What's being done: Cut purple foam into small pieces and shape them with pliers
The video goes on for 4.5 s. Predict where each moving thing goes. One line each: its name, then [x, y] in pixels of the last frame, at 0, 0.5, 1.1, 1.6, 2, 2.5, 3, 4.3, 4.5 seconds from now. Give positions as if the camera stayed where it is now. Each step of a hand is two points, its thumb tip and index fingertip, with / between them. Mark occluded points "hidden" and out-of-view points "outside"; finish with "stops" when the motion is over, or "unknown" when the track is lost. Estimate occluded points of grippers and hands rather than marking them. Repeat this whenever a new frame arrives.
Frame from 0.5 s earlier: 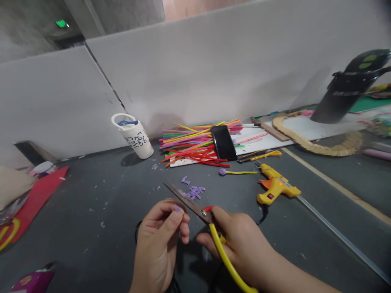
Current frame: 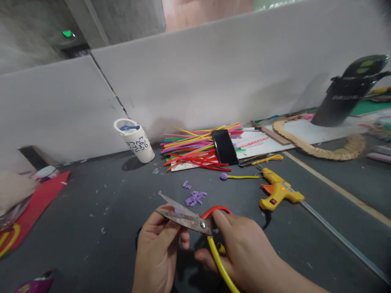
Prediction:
scissors with yellow and red handles: [208, 230] [207, 232] [222, 211] [227, 212] [229, 215] [218, 217] [208, 229] stops
small purple foam piece: [177, 212] [178, 211] [191, 215] [212, 234] [213, 236] [188, 214] [179, 213] stops
left hand: [183, 216]/[176, 213] [183, 215]/[180, 216] [195, 217]/[193, 221] [209, 235]/[213, 248] [215, 233]/[213, 239] [191, 216]/[188, 217] [182, 218]/[179, 219] [184, 218]/[183, 220] [185, 218]/[182, 220]
right hand: [193, 256]/[210, 232] [194, 250]/[212, 235] [209, 224]/[221, 231] [216, 230]/[218, 232] [213, 228]/[214, 233] [200, 248]/[212, 220] [193, 262]/[209, 232] stops

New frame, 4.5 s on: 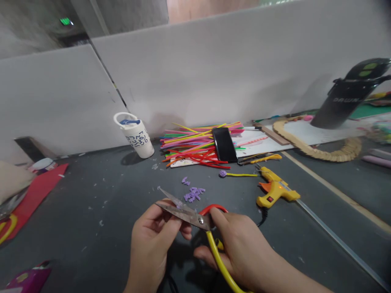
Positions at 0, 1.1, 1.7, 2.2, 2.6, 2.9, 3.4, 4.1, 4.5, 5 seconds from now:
scissors with yellow and red handles: [206, 225] [214, 224] [229, 208] [230, 207] [231, 203] [228, 207] [229, 207] [240, 185] [232, 189] [230, 187]
small purple foam piece: [180, 207] [182, 211] [205, 223] [210, 230] [209, 227] [209, 227] [210, 228] [181, 185] stops
left hand: [184, 213]/[181, 214] [186, 213]/[186, 214] [198, 225]/[203, 233] [208, 224]/[211, 232] [213, 230]/[210, 235] [211, 231]/[208, 234] [213, 230]/[211, 234] [184, 187]/[182, 179] [167, 189]/[171, 193] [185, 200]/[189, 201]
right hand: [191, 254]/[207, 229] [197, 239]/[208, 239] [211, 222]/[214, 226] [210, 222]/[215, 229] [211, 214]/[213, 225] [209, 221]/[213, 227] [208, 218]/[211, 226] [219, 190]/[223, 196] [213, 193]/[217, 200] [214, 195]/[220, 200]

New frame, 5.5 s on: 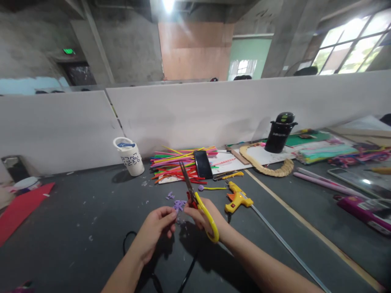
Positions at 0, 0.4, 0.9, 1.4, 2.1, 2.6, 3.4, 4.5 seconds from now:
scissors with yellow and red handles: [196, 200] [192, 207] [197, 209] [195, 214] [186, 226] stops
small purple foam piece: [178, 212] [178, 226] [186, 225] [184, 223] [164, 211] stops
left hand: [178, 211]/[178, 218] [181, 230]/[178, 236] [187, 225]/[187, 224] [186, 223]/[185, 225] [166, 214]/[163, 211] stops
right hand: [185, 209]/[188, 212] [179, 222]/[182, 227] [189, 221]/[189, 223] [187, 222]/[190, 223] [174, 249]/[184, 227] [173, 248]/[185, 228] [173, 248]/[187, 231] [171, 251]/[186, 230]

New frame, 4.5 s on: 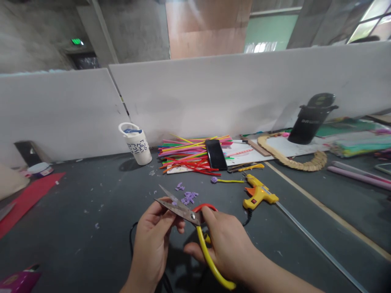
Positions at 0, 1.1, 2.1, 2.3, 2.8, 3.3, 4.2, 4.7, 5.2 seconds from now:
scissors with yellow and red handles: [197, 223] [197, 223] [198, 222] [198, 223] [198, 223] [198, 223] [215, 204] [214, 205] [212, 208]
small purple foam piece: [175, 203] [173, 204] [173, 201] [174, 201] [175, 202] [174, 201] [201, 230] stops
left hand: [180, 209]/[176, 204] [179, 206]/[178, 207] [176, 206]/[173, 202] [177, 208]/[175, 203] [179, 207]/[179, 207] [178, 209]/[177, 206] [204, 231]/[203, 237] [204, 229]/[203, 238] [204, 228]/[204, 233]
right hand: [182, 250]/[198, 225] [183, 244]/[202, 226] [185, 241]/[201, 224] [185, 242]/[201, 226] [185, 241]/[201, 229] [185, 242]/[201, 225] [199, 220]/[200, 224] [198, 219]/[201, 224] [203, 224]/[203, 225]

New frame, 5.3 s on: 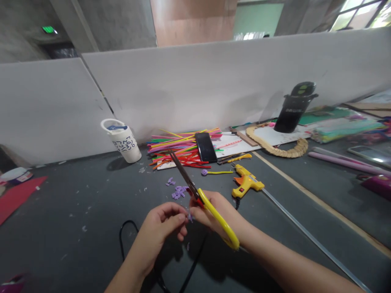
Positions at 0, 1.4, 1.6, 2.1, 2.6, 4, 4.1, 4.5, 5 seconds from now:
scissors with yellow and red handles: [200, 196] [187, 213] [187, 212] [186, 213] [186, 213] [187, 213] [187, 213] [187, 213] [190, 209]
small purple foam piece: [189, 216] [160, 197] [160, 197] [159, 196] [159, 198] stops
left hand: [190, 216]/[190, 219] [165, 202]/[161, 201] [164, 203]/[160, 201] [164, 202]/[162, 201] stops
right hand: [193, 214]/[193, 215] [174, 234]/[188, 211] [176, 231]/[190, 209] [175, 231]/[191, 212] [174, 231]/[192, 216] [176, 229]/[193, 216] [176, 229]/[193, 215] [175, 231]/[191, 215] [178, 225]/[192, 212]

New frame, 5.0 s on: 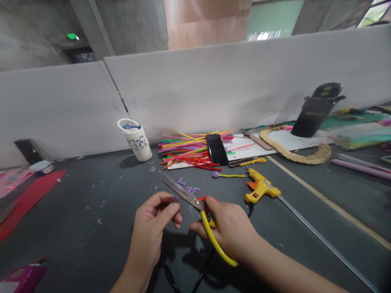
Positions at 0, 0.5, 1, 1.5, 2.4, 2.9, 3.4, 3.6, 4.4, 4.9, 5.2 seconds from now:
scissors with yellow and red handles: [202, 210] [199, 213] [199, 213] [199, 213] [214, 202] [212, 201] [208, 208] [201, 213] [198, 216] stops
small purple foam piece: [176, 198] [174, 197] [175, 197] [176, 197] [199, 220] [201, 218] [184, 205] [177, 195] stops
left hand: [180, 202]/[178, 201] [180, 203]/[180, 200] [181, 204]/[181, 201] [181, 204]/[181, 202] [203, 222]/[200, 224] [201, 221]/[201, 223] [187, 206]/[185, 209] [179, 201]/[178, 203] stops
right hand: [190, 226]/[204, 214] [187, 232]/[202, 212] [187, 231]/[202, 210] [187, 233]/[202, 213] [202, 213]/[204, 217] [205, 214]/[207, 219] [192, 224]/[202, 212] [188, 232]/[199, 210] stops

